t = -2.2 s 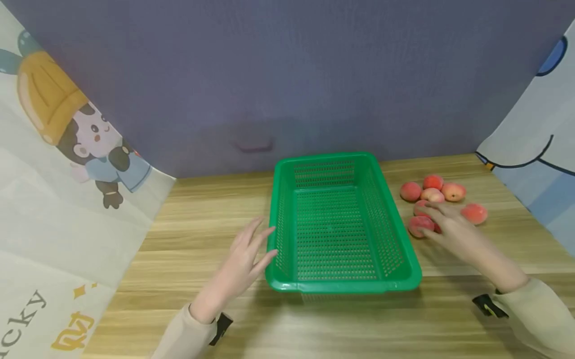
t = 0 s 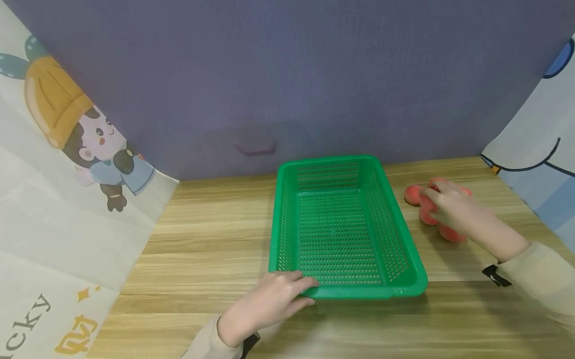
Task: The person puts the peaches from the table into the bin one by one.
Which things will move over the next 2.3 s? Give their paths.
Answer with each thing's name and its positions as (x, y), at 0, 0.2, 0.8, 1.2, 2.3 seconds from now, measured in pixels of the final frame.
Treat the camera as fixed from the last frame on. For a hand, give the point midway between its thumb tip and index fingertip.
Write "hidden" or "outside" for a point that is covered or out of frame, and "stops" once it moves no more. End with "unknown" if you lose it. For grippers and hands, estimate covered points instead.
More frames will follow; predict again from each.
pink-red peach: (429, 202) (426, 189) (391, 165) (365, 160) (309, 180)
right hand: (431, 203) (430, 191) (393, 165) (366, 160) (308, 180)

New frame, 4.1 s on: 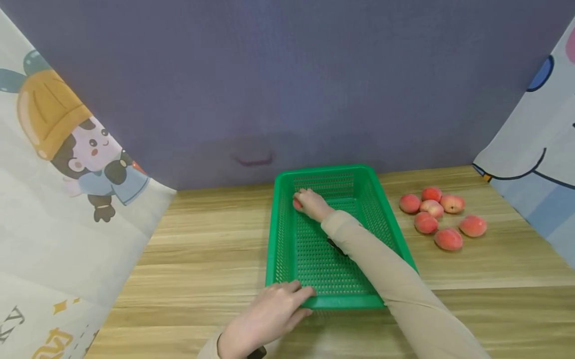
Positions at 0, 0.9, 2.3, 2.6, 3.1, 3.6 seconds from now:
right hand: (297, 204) (294, 204) (308, 205) (324, 207) (357, 201) (394, 201)

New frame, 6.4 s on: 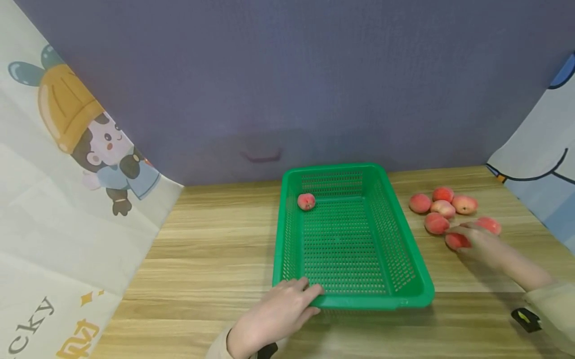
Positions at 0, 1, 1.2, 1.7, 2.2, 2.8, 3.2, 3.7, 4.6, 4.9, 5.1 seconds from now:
pink-red peach: (457, 240) (452, 221) (451, 217) (433, 199) (408, 188) (383, 181) (359, 179) (335, 183) (316, 199) (311, 204) (309, 207)

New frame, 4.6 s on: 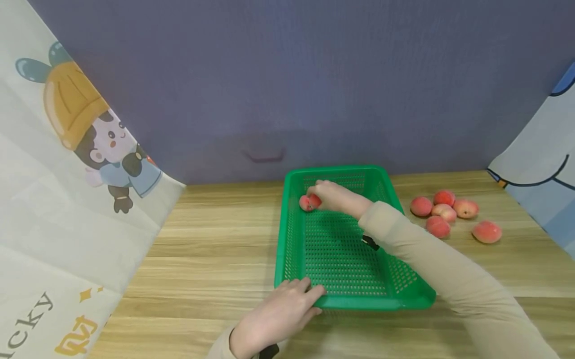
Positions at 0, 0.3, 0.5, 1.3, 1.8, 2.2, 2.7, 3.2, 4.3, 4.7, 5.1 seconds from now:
pink-red peach: (315, 199) (310, 205) (308, 208) (306, 218) (305, 222) (305, 224) (305, 224) (305, 223) (312, 222) stops
right hand: (316, 204) (311, 207) (309, 212) (307, 222) (306, 225) (305, 226) (305, 227) (304, 227) (309, 221) (314, 219) (325, 209)

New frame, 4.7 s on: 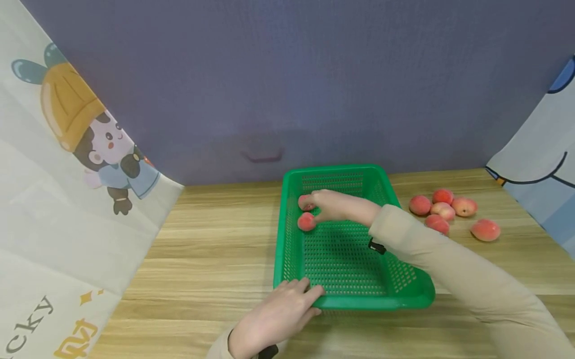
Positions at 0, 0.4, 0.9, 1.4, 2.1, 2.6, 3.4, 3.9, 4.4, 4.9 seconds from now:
right hand: (308, 218) (319, 209) (334, 201) (363, 189) (410, 192) (422, 204) (437, 222) (434, 224) (433, 227) (431, 227)

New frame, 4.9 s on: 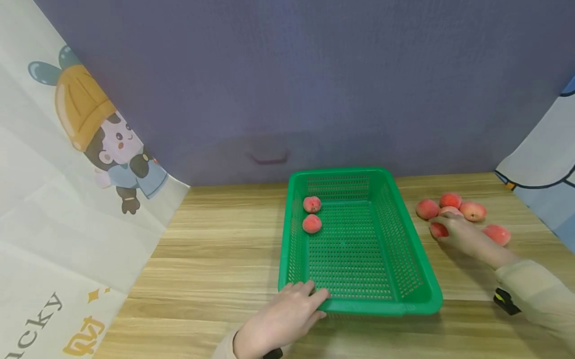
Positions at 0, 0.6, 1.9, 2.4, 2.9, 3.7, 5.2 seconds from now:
pink-red peach: (439, 229) (438, 228) (437, 207) (434, 197) (420, 190) (388, 188) (340, 189)
left hand: (330, 312) (330, 312) (330, 312) (330, 312) (330, 311) (330, 311) (340, 295)
right hand: (439, 231) (439, 230) (440, 208) (435, 200) (421, 193) (388, 191) (340, 195)

